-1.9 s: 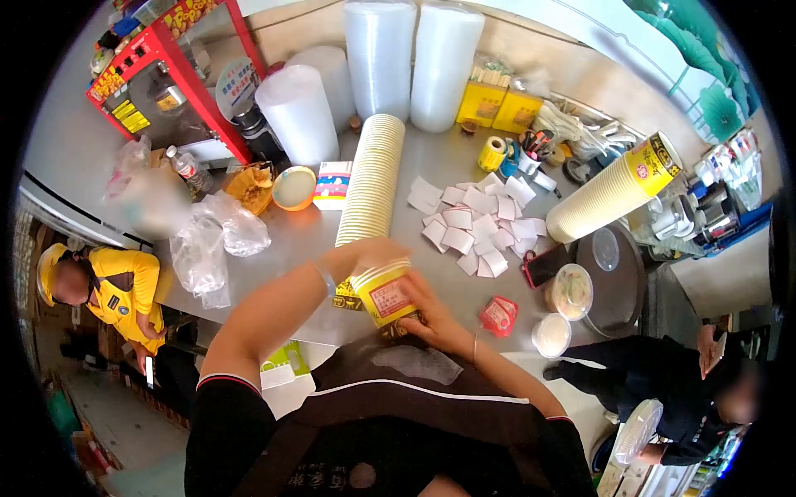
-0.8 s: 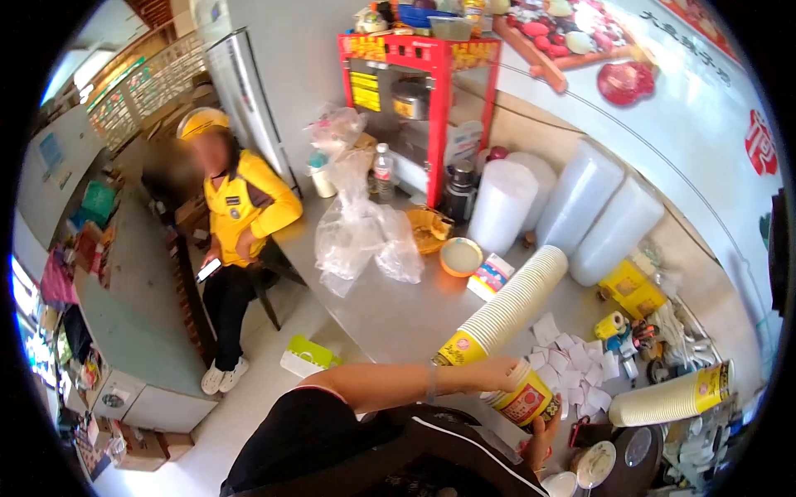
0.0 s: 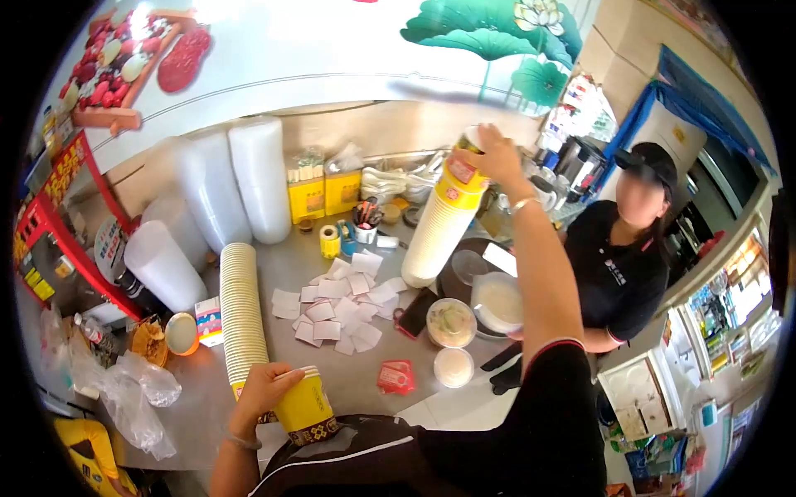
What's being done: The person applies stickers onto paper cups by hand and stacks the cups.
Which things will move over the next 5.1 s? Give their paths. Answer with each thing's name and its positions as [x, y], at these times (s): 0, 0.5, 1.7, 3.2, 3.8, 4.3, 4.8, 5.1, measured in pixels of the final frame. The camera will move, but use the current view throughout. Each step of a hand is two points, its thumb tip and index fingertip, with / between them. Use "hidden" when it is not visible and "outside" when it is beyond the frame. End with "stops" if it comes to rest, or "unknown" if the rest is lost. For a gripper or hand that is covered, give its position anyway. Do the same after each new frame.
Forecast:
yellow paper cup: [302, 404] [296, 402] [316, 406] [301, 406] [269, 390] [259, 368] [297, 407] [301, 408]
red sticker: hidden hidden [325, 339] [302, 350] [261, 328] [268, 327] [303, 383] [300, 409]
left hand: [299, 373]/[294, 384] [282, 358]/[279, 379] [308, 346]/[316, 353] [302, 356]/[302, 343] [239, 335]/[243, 337] [263, 352]/[257, 343] [297, 367]/[295, 377] [306, 368]/[297, 380]
right hand: [461, 153]/[480, 125] [394, 300]/[397, 284] [336, 332]/[329, 321] [314, 350]/[313, 348] [333, 335]/[334, 336] [302, 330]/[294, 341] [318, 382]/[312, 373] [312, 402]/[309, 389]

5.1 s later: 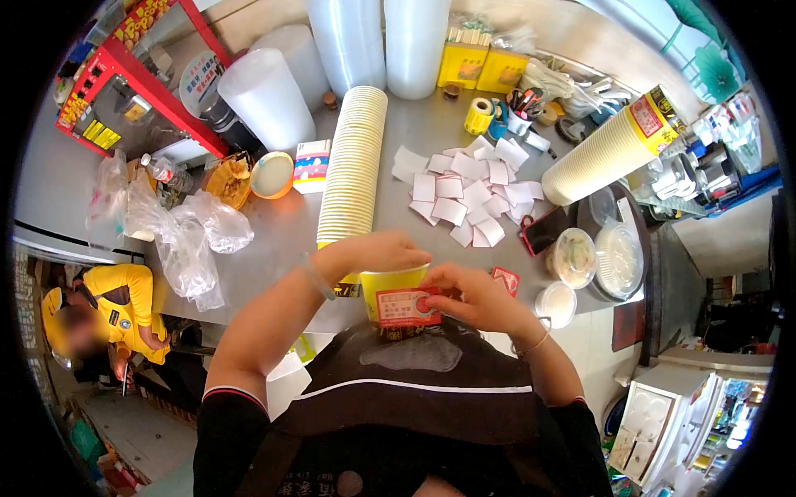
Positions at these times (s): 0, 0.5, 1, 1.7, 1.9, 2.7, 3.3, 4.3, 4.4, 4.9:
yellow paper cup: [398, 298] [393, 298] [399, 262] [479, 233] [682, 151] [661, 118] stops
yellow paper cup: hidden hidden hidden [399, 202] [358, 211] [392, 293] [405, 293] [415, 304] [418, 305] [422, 308]
red sticker: [408, 307] [397, 293] [399, 258] [470, 231] [664, 136] [646, 108] stops
red sticker: hidden hidden hidden hidden hidden hidden [509, 274] [404, 211] [406, 211] [414, 211]
left hand: [430, 256]/[408, 265] [424, 252]/[410, 259] [396, 234]/[397, 233] [356, 207]/[367, 186] [317, 169]/[328, 169] [382, 236]/[381, 261] [410, 231]/[404, 253] [397, 219]/[403, 246] [399, 220]/[404, 249] [406, 221]/[408, 255]
right hand: [430, 305]/[429, 285] [427, 286]/[437, 262] [415, 288]/[426, 251] [491, 269]/[526, 220] [675, 187]/[729, 179] [526, 242]/[531, 227] [517, 275]/[522, 265] [444, 246]/[437, 243] stops

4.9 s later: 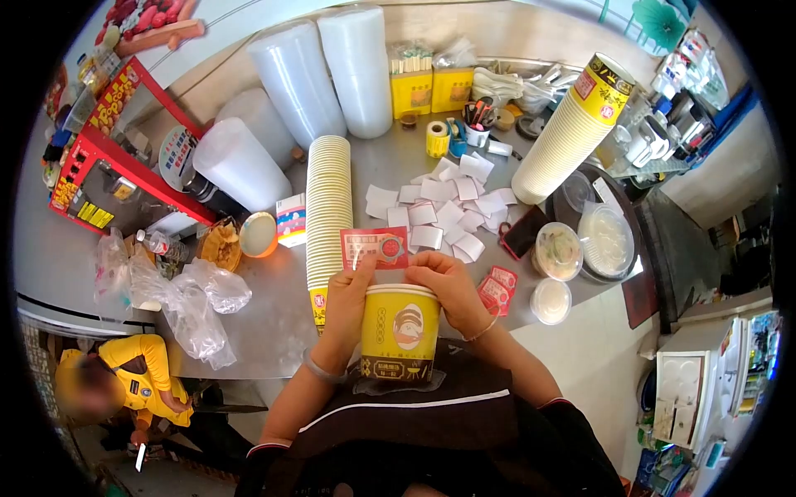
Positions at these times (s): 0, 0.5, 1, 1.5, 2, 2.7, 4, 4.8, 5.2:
yellow paper cup: [399, 332] [390, 324] [381, 340] [348, 299] [392, 312] [380, 329] [417, 287] [606, 79] [602, 81]
red sticker: [374, 247] [394, 239] [404, 273] [337, 235] [414, 227] [381, 329] [416, 288] [596, 78] [589, 79]
left hand: [369, 258]/[376, 287] [402, 273]/[402, 254] [392, 275]/[394, 270] [309, 253]/[308, 252] [385, 278]/[384, 281] [407, 289]/[388, 299] [394, 286]/[402, 275] [400, 286]/[393, 294] [394, 274]/[388, 289]
right hand: [410, 271]/[407, 270] [418, 266]/[417, 265] [410, 278]/[411, 272] [447, 215]/[448, 211] [431, 245]/[424, 247] [394, 325]/[402, 325] [439, 294]/[438, 260] [601, 70]/[614, 48] [513, 211]/[517, 199]

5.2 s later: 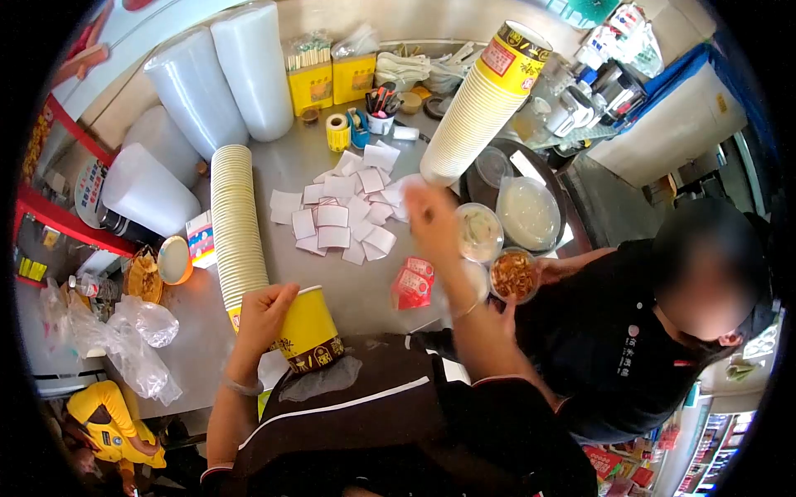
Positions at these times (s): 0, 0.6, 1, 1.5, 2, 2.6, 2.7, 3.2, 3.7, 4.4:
yellow paper cup: [307, 329] [311, 334] [309, 335] [286, 345] [265, 362] [254, 365] [256, 364] [234, 371] [222, 360] [244, 380]
red sticker: hidden hidden hidden hidden [330, 313] [323, 294] [285, 302] [226, 292] [238, 286] [253, 315]
pile of red stickers: [413, 283] [402, 285] [390, 283] [357, 298] [326, 321] stops
left hand: [294, 289]/[292, 304] [299, 295]/[297, 312] [291, 297]/[292, 313] [266, 309]/[270, 327] [247, 329]/[251, 340] [239, 309]/[249, 308] [248, 312]/[260, 314] [201, 309]/[215, 310] [201, 310]/[206, 301] [232, 331]/[235, 326]
right hand: [410, 204]/[414, 191] [404, 288]/[411, 270] [386, 295]/[401, 271] [354, 313]/[365, 292] [329, 329]/[336, 317] [317, 292]/[316, 289] [272, 293]/[272, 285] [243, 323]/[244, 319] [254, 319]/[255, 317] [241, 334]/[241, 332]

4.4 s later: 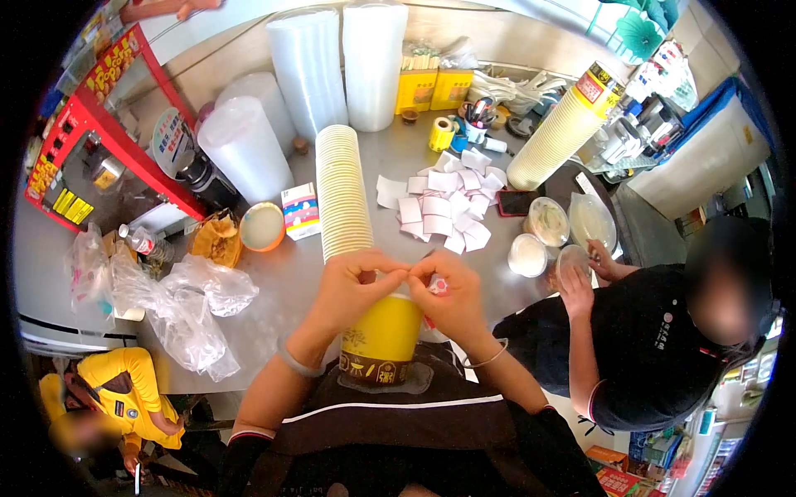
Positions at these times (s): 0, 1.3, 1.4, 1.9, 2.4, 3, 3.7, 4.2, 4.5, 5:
yellow paper cup: [379, 339] [372, 329] [372, 332] [366, 331] [377, 292] [636, 59] [598, 88] stops
short stack of yellow paper cups: hidden hidden hidden hidden hidden hidden [359, 296] [351, 304] [343, 311] [330, 360]
red sticker: [405, 270] [380, 324] [373, 328] [367, 328] [374, 288] [629, 52] [589, 83] stops
left hand: [398, 277]/[398, 274] [354, 273]/[357, 298] [350, 274]/[353, 303] [344, 276]/[348, 304] [323, 238]/[339, 269] [308, 281]/[319, 280] [328, 284]/[321, 280] [330, 276]/[322, 269] [327, 276]/[318, 258] [296, 318]/[323, 321]
right hand: [415, 278]/[416, 276] [399, 320]/[398, 323] [393, 325]/[393, 329] [396, 318]/[406, 294] [393, 316]/[407, 283] [639, 51]/[659, 39] [425, 258]/[415, 250] [377, 281]/[372, 264] [370, 293]/[365, 268] [349, 351]/[345, 321]

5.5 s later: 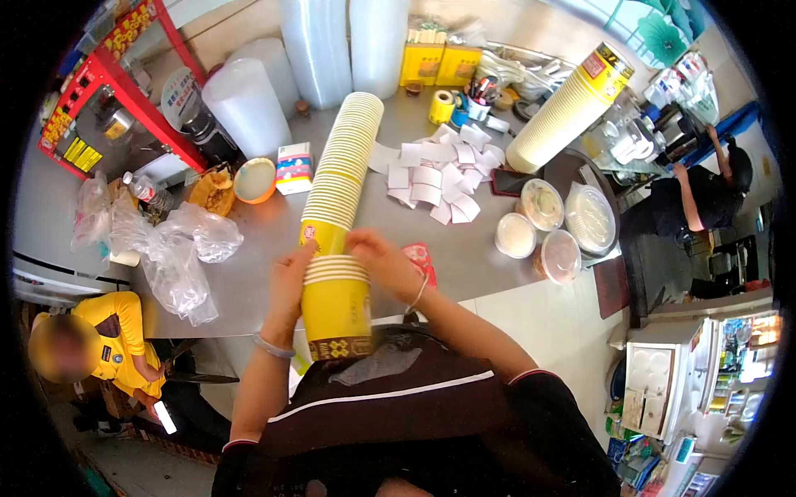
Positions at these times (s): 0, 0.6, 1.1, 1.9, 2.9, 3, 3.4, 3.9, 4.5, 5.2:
short stack of yellow paper cups: [336, 308] [346, 297] [351, 285] [335, 275] [330, 274] [330, 275] [327, 277] [316, 253] [336, 259] [340, 269]
red sticker: hidden [409, 259] [398, 173] [317, 184] [349, 195] [348, 196] [345, 199] [302, 172] [361, 207] [344, 273]
left hand: [307, 245]/[319, 259] [316, 230]/[327, 245] [336, 192]/[349, 217] [313, 190]/[317, 204] [342, 204]/[346, 195] [342, 206]/[346, 197] [343, 208]/[345, 204] [280, 187]/[285, 189] [324, 200]/[325, 217] [347, 222]/[335, 244]
right hand: [351, 256]/[354, 242] [416, 268]/[421, 261] [421, 173]/[417, 162] [357, 202]/[353, 203] [360, 199]/[359, 198] [358, 201]/[358, 201] [355, 209]/[361, 203] [444, 169]/[445, 171] [380, 204]/[377, 209] [363, 271]/[374, 266]

